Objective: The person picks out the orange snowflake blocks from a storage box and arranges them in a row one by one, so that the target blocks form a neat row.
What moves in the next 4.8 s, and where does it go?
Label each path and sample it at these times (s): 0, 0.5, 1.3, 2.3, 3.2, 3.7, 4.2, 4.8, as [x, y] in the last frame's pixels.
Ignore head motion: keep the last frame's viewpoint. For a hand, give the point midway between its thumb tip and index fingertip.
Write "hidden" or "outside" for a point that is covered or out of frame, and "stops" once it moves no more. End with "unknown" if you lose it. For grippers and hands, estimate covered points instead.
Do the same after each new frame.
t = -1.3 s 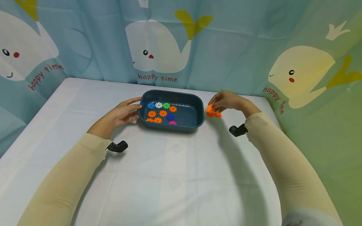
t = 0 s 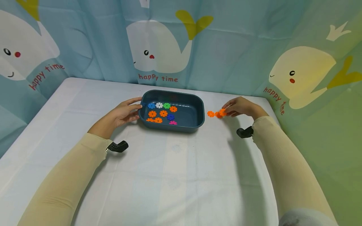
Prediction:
right hand: [231, 110] [235, 113] [235, 113] [214, 98] [183, 104] [181, 106] stops

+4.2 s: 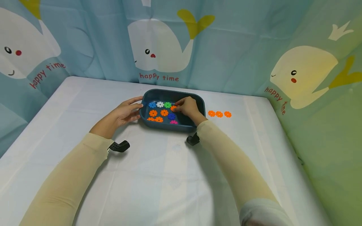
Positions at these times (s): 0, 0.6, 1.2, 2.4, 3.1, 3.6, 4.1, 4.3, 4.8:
orange snowflake block: [174, 109] [174, 109] [175, 108] [179, 109] [180, 108] [186, 105] [191, 104] [194, 104] [200, 103]
right hand: [181, 108] [182, 108] [182, 109] [186, 108] [188, 107] [194, 103] [200, 102] [202, 102] [208, 102]

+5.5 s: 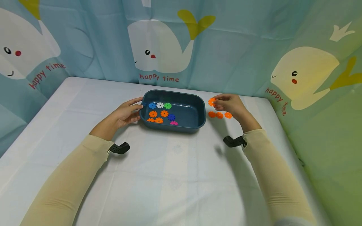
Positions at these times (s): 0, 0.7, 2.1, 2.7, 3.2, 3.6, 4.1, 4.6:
orange snowflake block: [213, 102] [220, 105] [233, 112] [236, 114] stops
right hand: [221, 100] [229, 103] [242, 111] [244, 113] stops

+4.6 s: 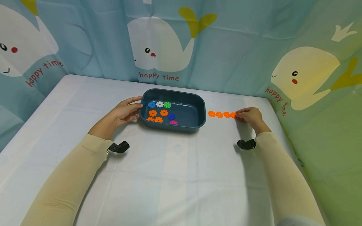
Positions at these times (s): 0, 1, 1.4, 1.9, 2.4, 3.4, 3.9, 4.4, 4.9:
right hand: [243, 114] [209, 94] [191, 97] [178, 104] [174, 109] [170, 113] [171, 113] [172, 112] [173, 110]

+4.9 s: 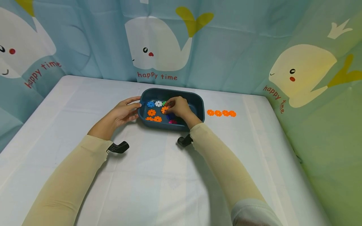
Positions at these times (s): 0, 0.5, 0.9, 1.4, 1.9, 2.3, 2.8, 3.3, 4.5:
orange snowflake block: [165, 110] [164, 110] [165, 109] [166, 107] [171, 110] [174, 110] [178, 110] [183, 111] [201, 110]
right hand: [171, 110] [172, 109] [173, 108] [174, 105] [179, 107] [183, 108] [186, 108] [191, 109] [210, 108]

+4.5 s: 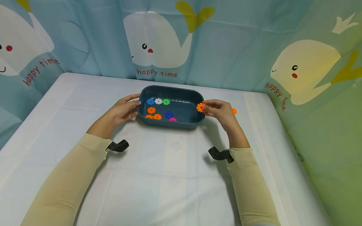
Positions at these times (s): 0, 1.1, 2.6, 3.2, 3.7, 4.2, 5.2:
orange snowflake block: [201, 107] [212, 110] [211, 116] stops
right hand: [210, 106] [221, 109] [222, 115] [221, 112] [196, 99] [168, 110] [163, 116]

